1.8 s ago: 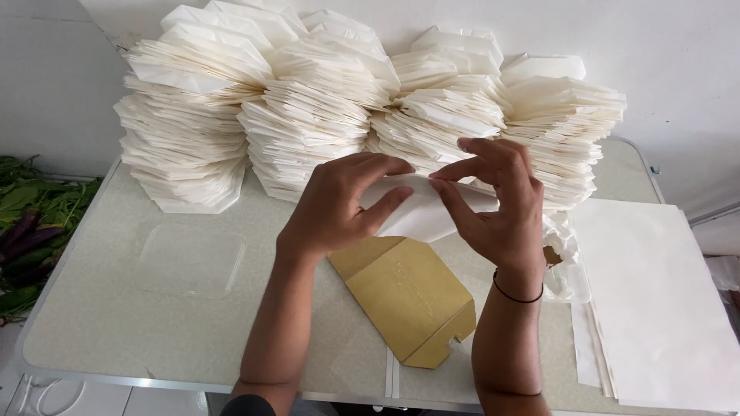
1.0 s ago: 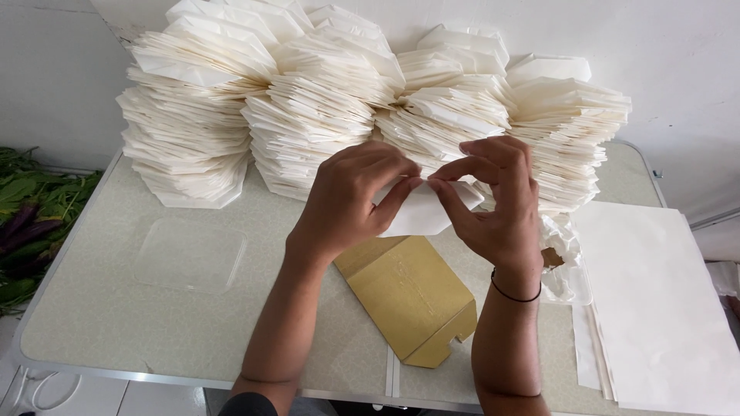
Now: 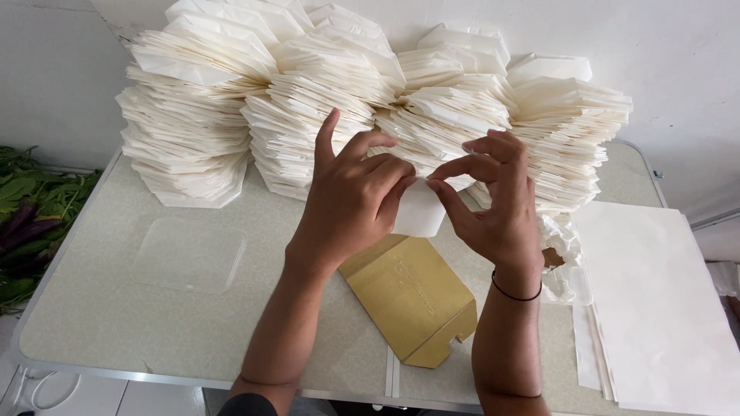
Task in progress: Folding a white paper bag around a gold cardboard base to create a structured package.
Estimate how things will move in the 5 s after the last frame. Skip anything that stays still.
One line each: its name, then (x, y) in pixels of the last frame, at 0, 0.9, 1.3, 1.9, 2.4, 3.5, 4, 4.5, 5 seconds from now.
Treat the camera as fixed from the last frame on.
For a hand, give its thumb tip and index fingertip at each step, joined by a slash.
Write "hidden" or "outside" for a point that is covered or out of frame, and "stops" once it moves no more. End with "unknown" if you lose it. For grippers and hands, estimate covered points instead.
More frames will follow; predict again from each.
white paper bag: (416, 208) (410, 221) (409, 220) (377, 209) (317, 189) (346, 184) (416, 206) (414, 206) (414, 214)
left hand: (409, 173)/(401, 182) (408, 181)/(399, 186) (410, 191)/(400, 183) (353, 156)/(351, 163) (268, 135)/(272, 140) (309, 133)/(310, 140) (406, 166)/(408, 166) (407, 168)/(411, 170) (410, 168)/(413, 172)
right hand: (432, 182)/(472, 152) (425, 182)/(450, 163) (416, 183)/(444, 158) (417, 183)/(429, 170) (452, 171)/(464, 149) (473, 154)/(498, 127) (435, 167)/(467, 136) (427, 168)/(459, 135) (423, 170)/(460, 137)

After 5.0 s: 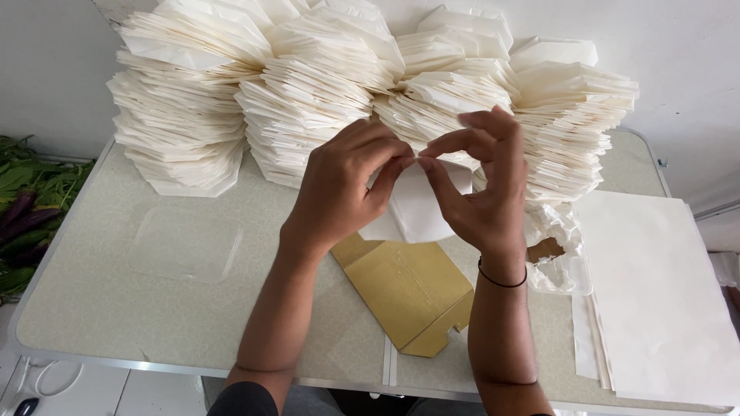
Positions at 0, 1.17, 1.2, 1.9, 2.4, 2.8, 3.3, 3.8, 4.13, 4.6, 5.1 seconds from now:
white paper bag: (413, 202) (410, 190) (410, 190) (414, 182) (416, 186) (425, 182) (435, 178) (499, 82) (460, 60) (426, 178) (418, 193)
left hand: (408, 154)/(412, 159) (397, 149)/(395, 156) (402, 151)/(398, 158) (407, 148)/(398, 152) (409, 152)/(401, 158) (370, 133)/(368, 148) (347, 119)/(342, 136) (420, 178)/(414, 160) (390, 131)/(370, 147) (422, 167)/(405, 166) (410, 166)/(397, 167)
right hand: (423, 157)/(461, 122) (414, 160)/(453, 113) (414, 158)/(452, 114) (422, 152)/(464, 109) (426, 155)/(475, 108) (477, 145)/(547, 102) (511, 142)/(585, 106) (579, 119)/(604, 113) (583, 123)/(642, 122) (431, 162)/(442, 132) (439, 163)/(465, 143)

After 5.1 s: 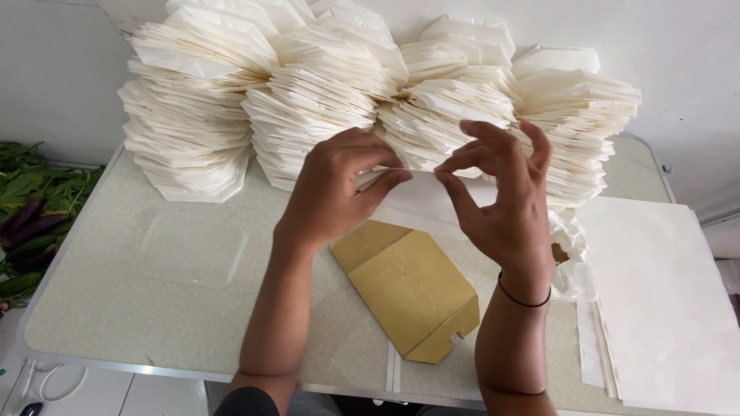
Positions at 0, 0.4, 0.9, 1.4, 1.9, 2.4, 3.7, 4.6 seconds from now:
white paper bag: (422, 199) (413, 201) (400, 175) (417, 177) (426, 200) (431, 204) (416, 190) (430, 182)
left hand: (414, 173)/(401, 173) (414, 168)/(409, 171) (346, 126)/(342, 139) (405, 153)/(397, 156) (407, 156)/(407, 163) (415, 162)/(411, 167) (403, 155)/(396, 165) (380, 159)/(373, 166)
right hand: (443, 170)/(468, 150) (421, 170)/(443, 136) (486, 150)/(522, 118) (444, 159)/(485, 116) (457, 162)/(501, 121) (455, 158)/(508, 128) (440, 155)/(484, 122) (488, 137)/(535, 131)

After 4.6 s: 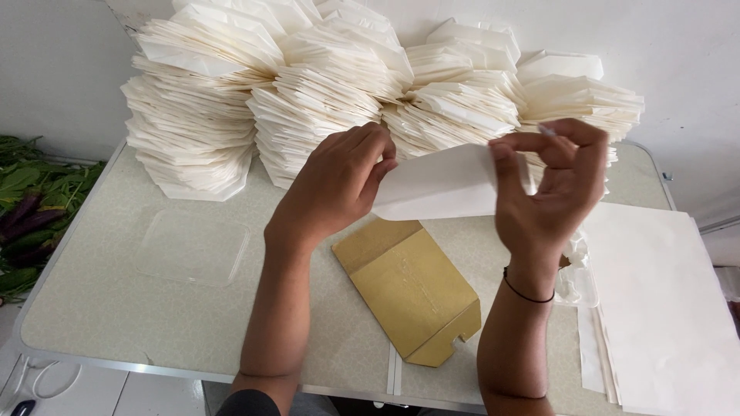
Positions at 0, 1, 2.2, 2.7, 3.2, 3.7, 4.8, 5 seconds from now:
white paper bag: (439, 185) (462, 75) (430, 60) (406, 54) (405, 188) (410, 209) (414, 202) (413, 198)
left hand: (389, 160)/(382, 168) (413, 166)/(398, 174) (412, 150)/(352, 71) (393, 139)/(332, 64) (395, 141)/(399, 144) (413, 161)/(418, 158) (411, 164)/(413, 156) (407, 158)/(408, 160)
right hand: (498, 141)/(547, 136) (548, 133)/(549, 133) (428, 152)/(475, 102) (479, 131)/(527, 105) (447, 161)/(498, 126) (426, 162)/(457, 126) stops

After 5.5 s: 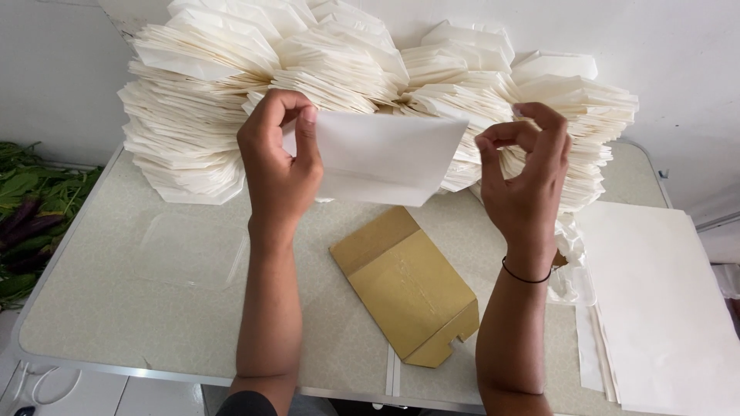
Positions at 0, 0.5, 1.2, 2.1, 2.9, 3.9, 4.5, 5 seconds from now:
white paper bag: (376, 156) (412, 200) (416, 198) (404, 193) (411, 200) (428, 186) (514, 103) (460, 69)
left hand: (309, 106)/(316, 115) (414, 162)/(415, 167) (408, 161)/(419, 152) (396, 154)/(406, 141) (410, 161)/(419, 152) (379, 144)/(392, 137) (349, 149)/(356, 126) (440, 167)/(420, 124)
right hand: (481, 137)/(516, 106) (423, 166)/(456, 121) (430, 166)/(470, 116) (420, 166)/(453, 117) (429, 165)/(464, 128) (485, 144)/(537, 104) (600, 131)/(631, 120) (536, 125)/(559, 106)

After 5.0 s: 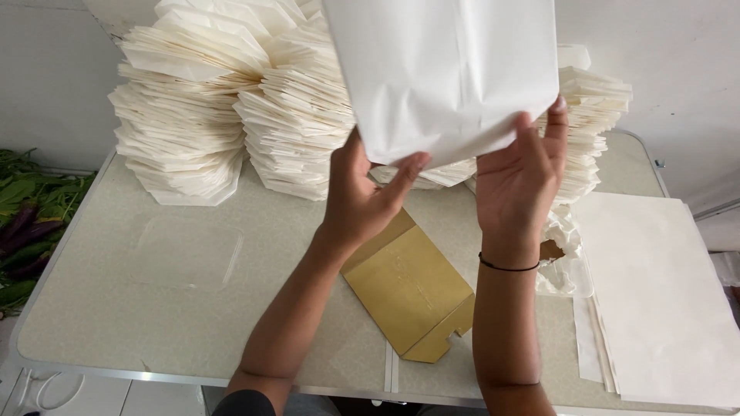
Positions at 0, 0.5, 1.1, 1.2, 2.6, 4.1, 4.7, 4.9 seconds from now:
white paper bag: (449, 64) (430, 60) (451, 123) (416, 164) (404, 187) (413, 189) (414, 191) (416, 185)
left hand: (430, 163)/(409, 120) (407, 155)/(357, 88) (368, 145)/(359, 138) (372, 147)/(369, 143) (379, 148)/(375, 155) (395, 152)/(392, 152) (401, 154)/(395, 159) (379, 143)/(376, 155)
right hand: (527, 119)/(550, 99) (418, 155)/(478, 87) (557, 112)/(623, 110) (548, 115)/(624, 116) (424, 151)/(458, 119) (446, 154)/(491, 116) (432, 155)/(476, 121) (457, 144)/(507, 117)

